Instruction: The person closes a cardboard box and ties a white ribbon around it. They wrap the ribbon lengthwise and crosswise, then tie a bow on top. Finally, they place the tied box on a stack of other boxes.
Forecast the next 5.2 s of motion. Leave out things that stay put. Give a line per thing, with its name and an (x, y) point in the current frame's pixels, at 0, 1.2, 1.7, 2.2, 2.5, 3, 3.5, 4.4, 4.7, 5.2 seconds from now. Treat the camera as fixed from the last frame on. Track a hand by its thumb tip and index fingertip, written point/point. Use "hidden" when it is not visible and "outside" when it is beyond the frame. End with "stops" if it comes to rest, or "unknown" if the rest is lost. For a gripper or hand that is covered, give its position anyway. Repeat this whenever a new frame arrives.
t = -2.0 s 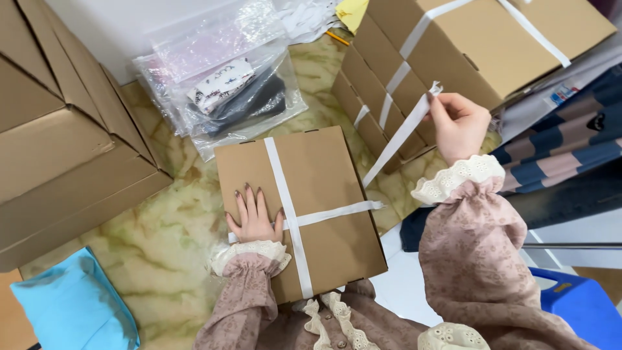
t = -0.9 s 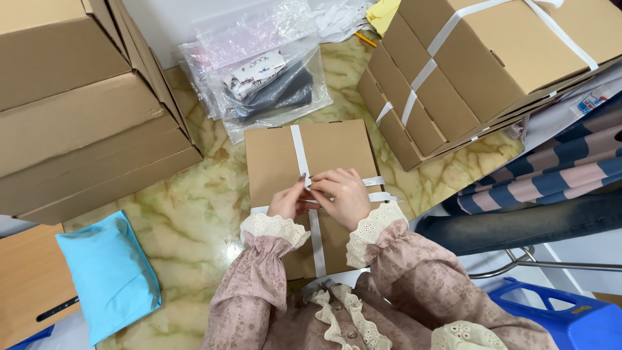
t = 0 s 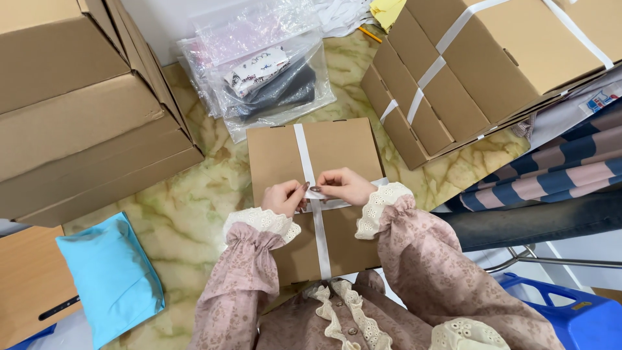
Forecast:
white ribbon: (314, 195) (312, 192) (316, 192) (315, 193) (313, 195) (313, 194) (307, 191) (309, 183) (309, 184) (313, 189)
left hand: (305, 187)/(305, 199) (307, 197)/(307, 202) (314, 197)/(315, 200) (316, 194)/(315, 200) (313, 191)/(313, 198) (312, 192)/(314, 199) (302, 181)/(304, 193) (256, 173)/(260, 180) (248, 180)/(248, 185) (244, 185)/(248, 189)
right hand: (318, 188)/(316, 191) (321, 185)/(320, 189) (326, 182)/(326, 187) (332, 186)/(330, 188) (328, 186)/(327, 186) (317, 185)/(315, 184) (316, 181)/(313, 183) (340, 163)/(335, 157) (370, 158)/(368, 152) (390, 175)/(390, 170)

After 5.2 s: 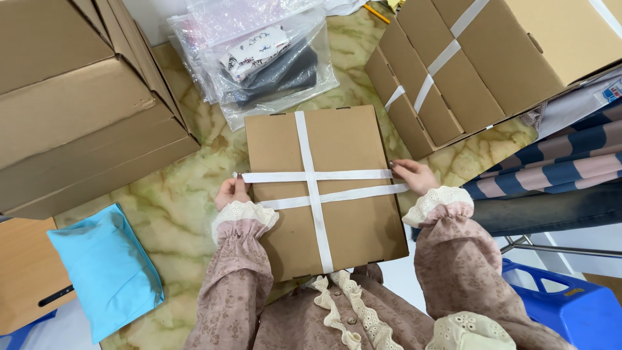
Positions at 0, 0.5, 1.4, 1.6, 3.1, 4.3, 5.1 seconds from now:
brown cardboard box: (324, 191) (325, 193) (311, 193) (295, 198) (277, 192) stops
white ribbon: (313, 187) (303, 203) (303, 203) (303, 203) (275, 222) (245, 191) (259, 188)
left hand: (239, 176)/(244, 181) (233, 191)/(231, 195) (230, 236)/(218, 252) (199, 218)/(182, 236) (280, 246)/(265, 220) (255, 204)/(260, 203) (265, 198)/(271, 200)
right hand: (392, 167)/(392, 162) (381, 152)/(385, 145) (369, 130)/(371, 119) (372, 162)/(375, 148) (298, 234)/(299, 235) (246, 136)/(252, 125) (238, 127)/(237, 123)

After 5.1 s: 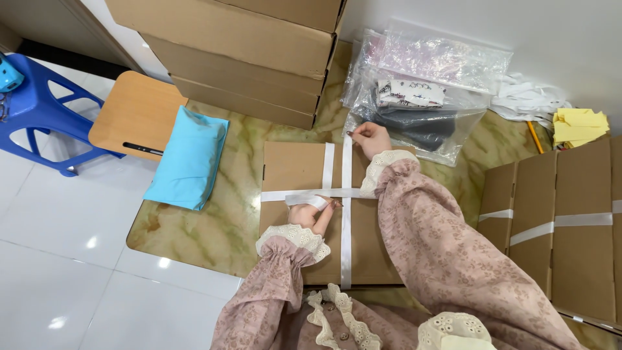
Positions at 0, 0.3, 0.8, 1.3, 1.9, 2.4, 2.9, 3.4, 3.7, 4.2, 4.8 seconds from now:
white ribbon: (338, 192) (341, 194) (337, 193) (325, 194) (319, 200) (320, 205) (315, 199) (315, 194) (309, 195) (312, 198) (308, 194)
left hand: (333, 204)/(335, 208) (336, 206)/(337, 211) (337, 196)/(343, 190) (354, 193)/(350, 184) (335, 191)/(331, 186) (334, 192)/(329, 189) (302, 197)/(300, 194) (295, 206)/(294, 202) (294, 210)/(292, 206) (318, 195)/(316, 192) (323, 189)/(322, 186)
right hand: (351, 137)/(352, 133) (356, 128)/(358, 127) (357, 131)/(357, 130) (330, 163)/(335, 163) (320, 182)/(317, 181) (324, 208)/(314, 200) (317, 204)/(317, 198) (319, 200)/(313, 191) (319, 198)/(316, 194) (316, 209)/(309, 197) (312, 198)/(310, 196)

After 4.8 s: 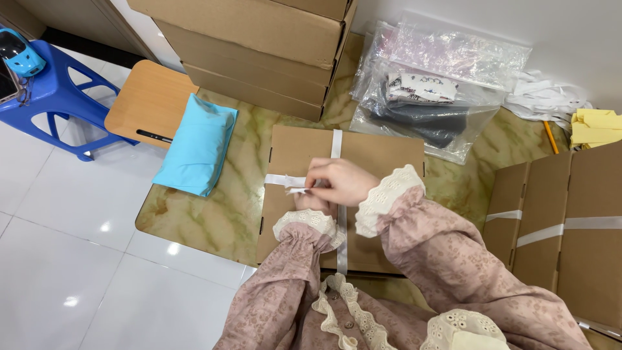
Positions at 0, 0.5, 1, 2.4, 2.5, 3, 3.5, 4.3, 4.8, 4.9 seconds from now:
white ribbon: (309, 187) (332, 185) (334, 184) (333, 185) stops
left hand: (328, 184)/(326, 181) (328, 184)/(330, 181) (336, 183)/(330, 175) (318, 177)/(312, 153) (318, 177)/(314, 153) (320, 177)/(318, 161) (320, 178)/(313, 173) (320, 176)/(320, 179) stops
right hand: (313, 191)/(311, 189) (331, 155)/(325, 153) (326, 160)/(316, 148) (333, 183)/(324, 169) (332, 184)/(323, 165) (334, 181)/(325, 162) (334, 182)/(327, 162) (335, 177)/(330, 161) (339, 191)/(333, 183) (338, 191)/(333, 178)

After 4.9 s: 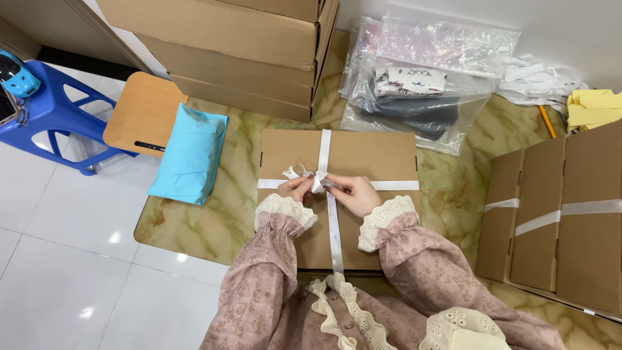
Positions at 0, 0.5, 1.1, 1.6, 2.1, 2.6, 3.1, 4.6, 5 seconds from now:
left hand: (315, 178)/(316, 182) (316, 181)/(316, 188) (313, 182)/(314, 198) (305, 191)/(303, 195) (296, 206)/(292, 213) (294, 207)/(291, 214) (292, 195)/(295, 194) (310, 183)/(313, 179) (312, 183)/(315, 178)
right hand: (330, 190)/(324, 177) (325, 191)/(319, 177) (335, 185)/(333, 185) (355, 172)/(356, 178) (377, 154)/(380, 155) (379, 147)/(383, 147) (371, 145)/(376, 136) (322, 181)/(321, 181) (323, 179)/(322, 177)

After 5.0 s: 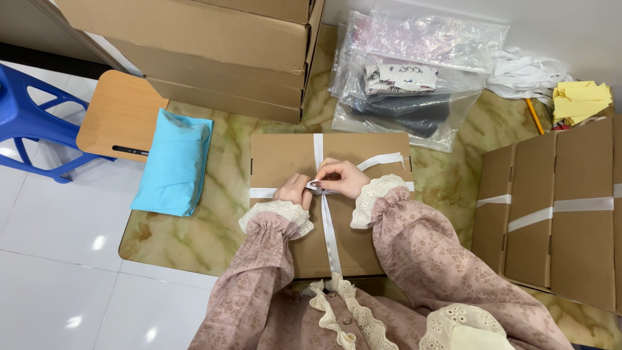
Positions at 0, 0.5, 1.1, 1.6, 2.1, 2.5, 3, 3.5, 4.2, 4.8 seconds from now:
left hand: (306, 191)/(309, 185) (326, 193)/(318, 185) (318, 184)/(321, 188) (324, 183)/(323, 192) (322, 181)/(329, 194) (319, 178)/(328, 184) (316, 179)/(325, 182) (317, 179)/(326, 180) (316, 176)/(327, 181) (316, 180)/(325, 187)
right hand: (318, 186)/(316, 184) (318, 184)/(316, 182) (346, 181)/(343, 171) (344, 180)/(345, 176) (327, 170)/(326, 168) (324, 170)/(324, 173) (337, 184)/(333, 176) (328, 178)/(327, 182) (328, 179)/(324, 185) (323, 182)/(323, 187)

